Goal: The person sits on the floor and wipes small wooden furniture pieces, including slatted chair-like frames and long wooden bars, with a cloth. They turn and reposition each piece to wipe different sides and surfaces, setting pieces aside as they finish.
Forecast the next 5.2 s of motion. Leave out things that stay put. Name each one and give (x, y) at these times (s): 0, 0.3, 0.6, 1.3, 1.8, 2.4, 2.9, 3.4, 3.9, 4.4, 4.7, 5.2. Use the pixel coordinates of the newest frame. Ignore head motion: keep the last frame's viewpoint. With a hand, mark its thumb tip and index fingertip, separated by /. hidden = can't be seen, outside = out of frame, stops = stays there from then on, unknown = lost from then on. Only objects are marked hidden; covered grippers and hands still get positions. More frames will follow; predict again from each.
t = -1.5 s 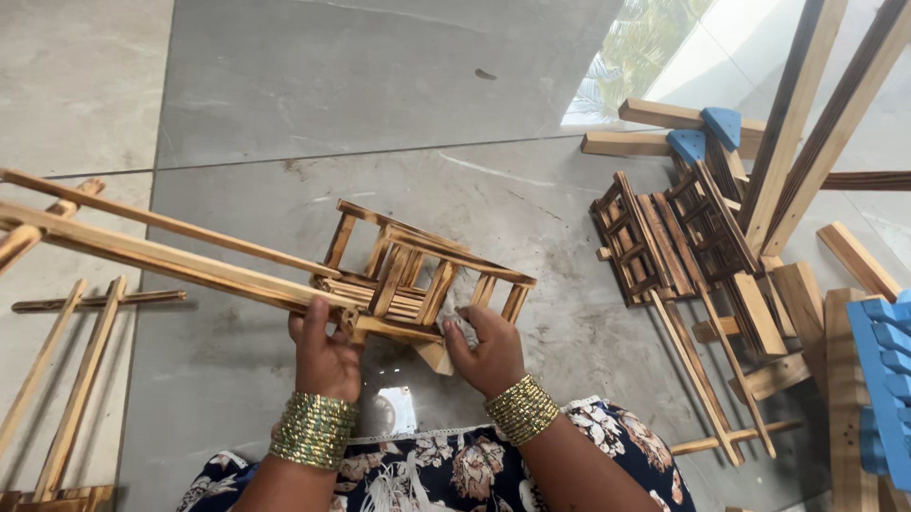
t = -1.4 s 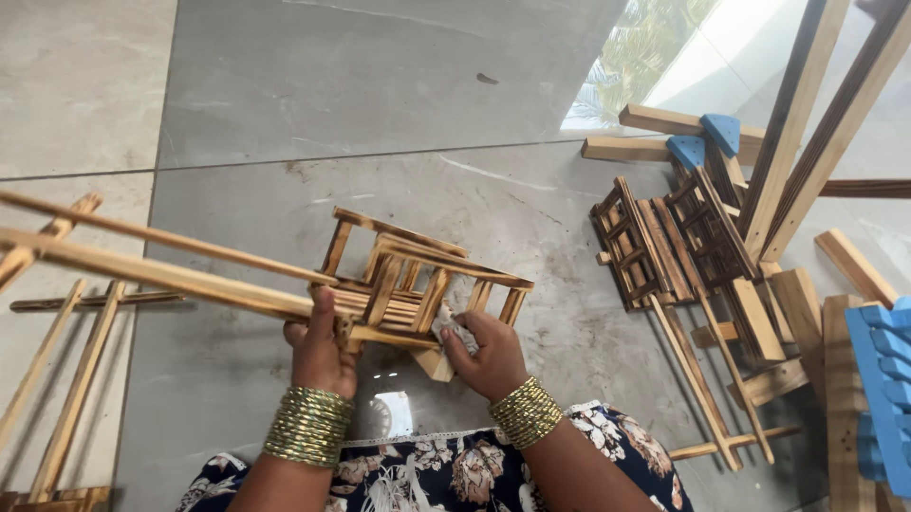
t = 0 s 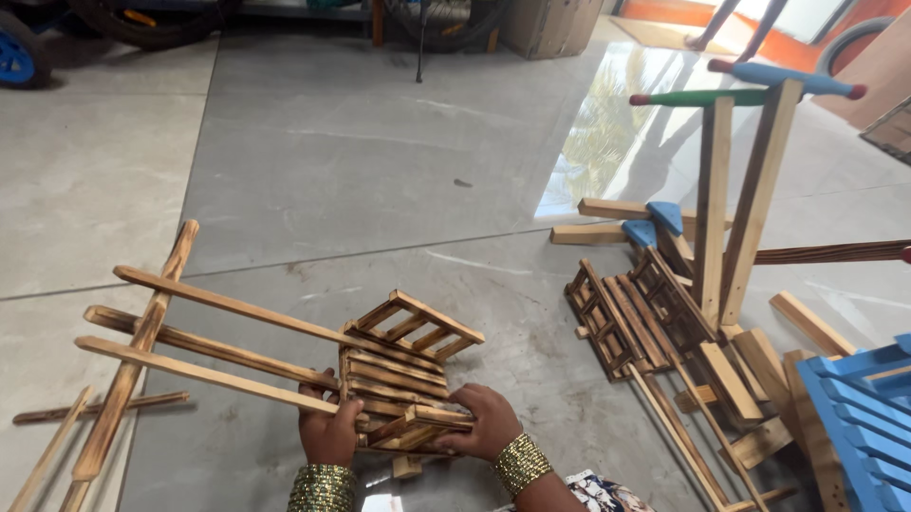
slatted wooden toy cart with long shafts: (387, 381) (396, 376) (390, 377) (629, 402) (824, 388) (775, 410) (740, 459) (733, 471) (741, 450) (749, 401) (749, 390) (737, 382)
left hand: (356, 401)/(320, 372) (357, 379)/(344, 378) (333, 380)/(336, 383) (395, 391)/(407, 357) (640, 410)/(604, 384) (611, 459)/(576, 424) (627, 510)/(580, 447) outside/(596, 449) outside/(596, 444) (635, 480)/(608, 410) (628, 490)/(602, 414) (626, 495)/(593, 412)
right hand: (441, 436)/(452, 400) (466, 432)/(475, 398) (466, 434)/(466, 412) outside/(576, 479) (714, 484)/(729, 454) outside/(660, 505) outside outside outside outside/(721, 487) outside/(724, 492) outside/(710, 475)

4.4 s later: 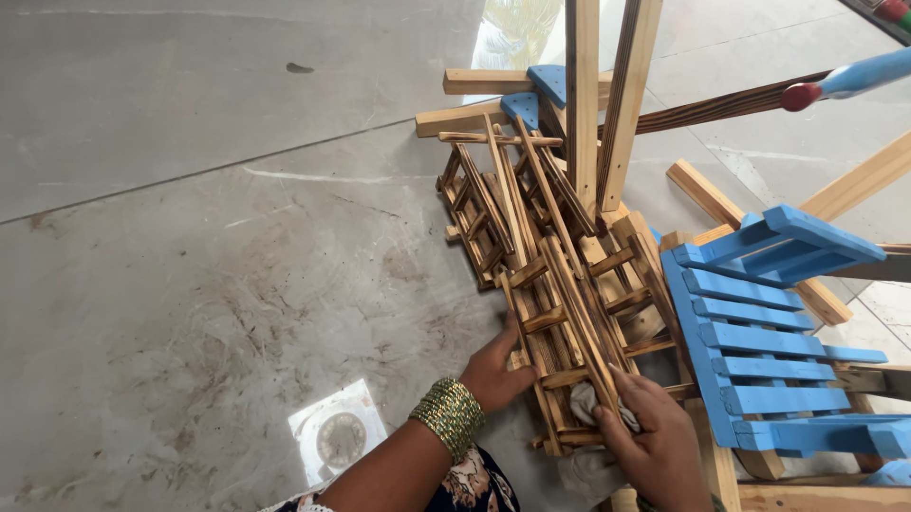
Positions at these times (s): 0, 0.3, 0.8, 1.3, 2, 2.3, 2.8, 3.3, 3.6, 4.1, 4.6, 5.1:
slatted wooden toy cart with long shafts: (581, 327) (575, 319) (567, 306) (558, 324) (472, 339) stops
slatted wooden toy cart with long shafts: outside outside outside outside outside outside outside outside outside outside (291, 289) (275, 340)
grey wiping cloth: (592, 405) (590, 416) (582, 399) (577, 410) (463, 375) (410, 315) (186, 443) outside outside (96, 450) (396, 311) (371, 293)
left hand: (538, 372)/(514, 307) (531, 382)/(506, 313) (532, 385)/(500, 311) (525, 393)/(507, 331) (449, 344)/(452, 329) (334, 341)/(335, 321) outside outside outside outside (277, 339)/(268, 344) (234, 365)/(251, 377)
right hand: (602, 409)/(612, 367) (601, 422)/(613, 374) (590, 403)/(601, 360) (582, 410)/(602, 389) (491, 366)/(491, 335) (431, 316)/(433, 270) (220, 452)/(219, 376) outside outside (79, 420)/(85, 347) (397, 281)/(407, 254) (366, 280)/(364, 278)

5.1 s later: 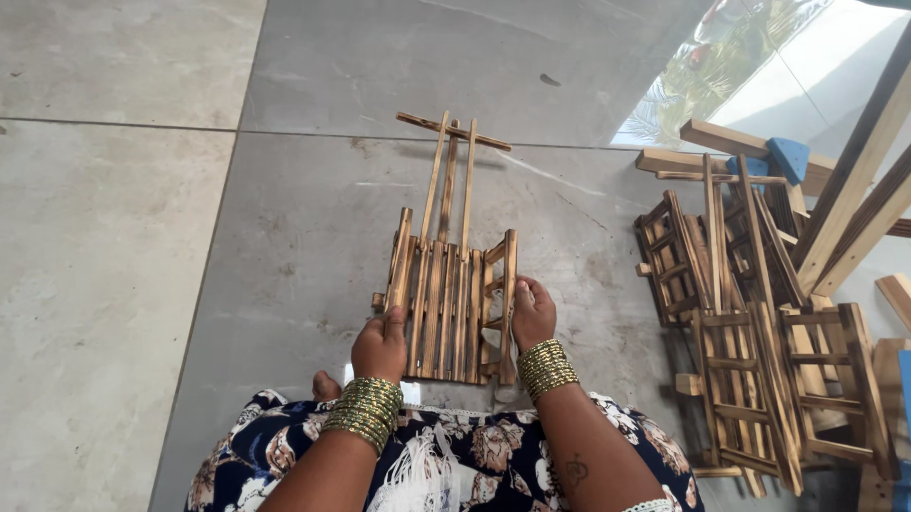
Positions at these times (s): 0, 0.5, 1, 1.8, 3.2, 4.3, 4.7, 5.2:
slatted wooden toy cart with long shafts: (447, 302) (451, 298) (467, 317) (468, 315) (479, 314) (484, 293) (485, 300) (480, 294)
grey wiping cloth: (518, 293) (513, 298) (515, 359) (536, 256) (439, 231) (512, 204) (479, 278) (485, 301)
left hand: (400, 308)/(399, 323) (426, 304)/(423, 323) (439, 327)/(419, 295) (448, 319)/(427, 287) (425, 303)/(437, 308) (445, 303)/(441, 294) (450, 320)/(439, 305) (448, 312)/(438, 300)
right hand: (520, 280)/(515, 277) (512, 308)/(534, 264) (520, 382)/(509, 348) (534, 251)/(539, 241) (447, 216)/(447, 200) (509, 210)/(518, 197) (459, 319)/(461, 308) (467, 334)/(474, 309)

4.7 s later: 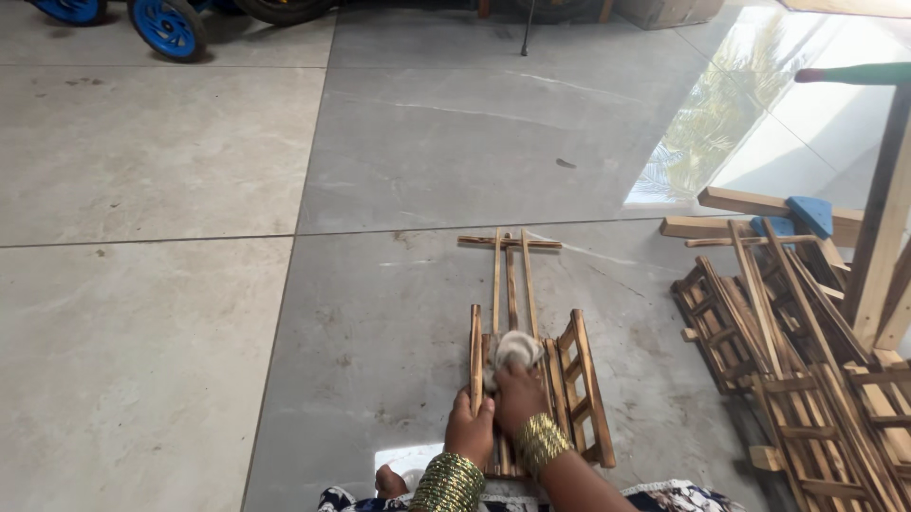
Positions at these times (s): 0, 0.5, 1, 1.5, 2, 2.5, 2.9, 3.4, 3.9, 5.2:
slatted wooden toy cart with long shafts: (524, 377) (517, 370) (519, 373) (510, 374) (509, 377) (508, 374) (506, 366) (507, 367) (515, 379) (524, 376)
grey wiping cloth: (514, 353) (523, 377) (528, 336) (524, 430) (503, 370) (489, 345) (497, 390) (518, 407) (501, 357) (497, 324)
left hand: (489, 399)/(477, 384) (487, 390)/(475, 379) (501, 403)/(478, 373) (488, 398)/(470, 378) (491, 406)/(465, 382) (485, 408)/(462, 383) (486, 401)/(463, 382) (492, 399)/(461, 380) (498, 406)/(469, 374) (518, 407)/(487, 376)
right hand: (498, 397)/(499, 385) (509, 413)/(512, 386) (484, 346)/(487, 323) (488, 488)/(488, 466) (481, 408)/(482, 376) (478, 361)/(479, 341) (489, 410)/(490, 388) (520, 436)/(517, 409) (507, 363)/(502, 341) (491, 344)/(488, 329)

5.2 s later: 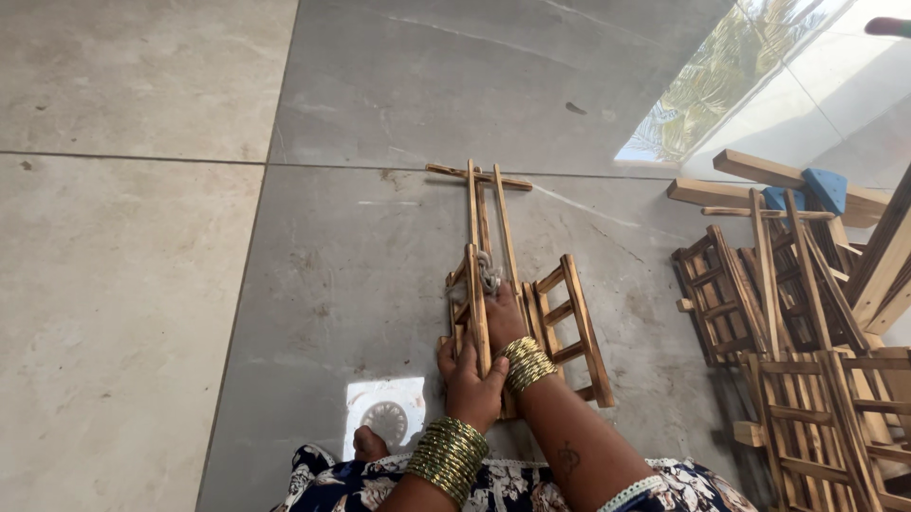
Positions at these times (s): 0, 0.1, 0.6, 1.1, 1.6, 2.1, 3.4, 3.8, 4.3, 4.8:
slatted wooden toy cart with long shafts: (510, 330) (507, 328) (511, 323) (507, 337) (485, 334) (469, 315) (452, 312) (455, 307) stops
grey wiping cloth: (487, 274) (486, 297) (500, 336) (505, 392) (561, 353) (522, 347) (501, 347) (506, 349) (537, 328) (530, 322)
left hand: (501, 361)/(472, 327) (500, 362)/(471, 330) (479, 340)/(471, 326) (496, 360)/(471, 331) (455, 339)/(432, 299) (514, 394)/(491, 338) (457, 362)/(459, 339) (471, 362)/(471, 341) (496, 357)/(495, 336) (487, 349)/(495, 338)
right hand: (478, 296)/(476, 279) (466, 324)/(463, 311) (517, 340)/(500, 327) (503, 419)/(498, 396) (545, 363)/(544, 352) (500, 350)/(526, 323) (488, 384)/(495, 346) (491, 363)/(495, 328) (532, 331)/(541, 291) (511, 334)/(538, 298)

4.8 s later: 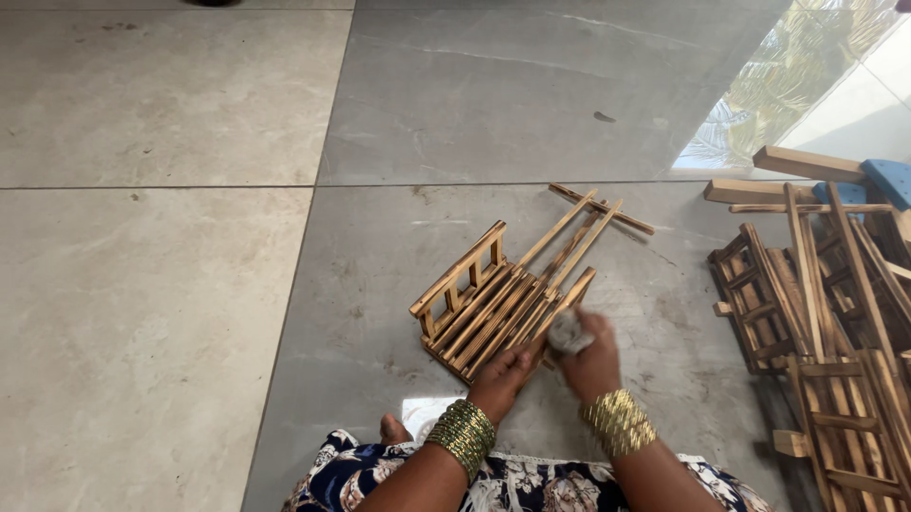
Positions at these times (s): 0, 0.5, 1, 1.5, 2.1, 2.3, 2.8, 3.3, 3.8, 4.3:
slatted wooden toy cart with long shafts: (495, 313) (493, 311) (493, 309) (491, 310) (493, 309) (483, 310) (476, 306) (480, 307) (483, 306) (477, 301)
grey wiping cloth: (568, 333) (522, 371) (500, 409) (523, 378) (525, 394) (525, 399) (521, 374) (530, 377) (527, 366) (572, 335)
left hand: (525, 359)/(534, 349) (492, 344)/(521, 352) (489, 337)/(518, 340) (515, 355)/(516, 343) (523, 368)/(515, 363) (511, 361)/(505, 357) (510, 355)/(505, 357) (514, 357)/(508, 358) (513, 358)/(508, 357) (497, 359)/(484, 342)
right hand: (549, 344)/(575, 309) (524, 386)/(516, 344) (497, 410)/(501, 371) (517, 385)/(542, 343) (505, 408)/(506, 383) (526, 415)/(533, 402) (515, 405)/(524, 357) (531, 375)/(532, 354) (528, 395)/(528, 353) (559, 346)/(573, 326)

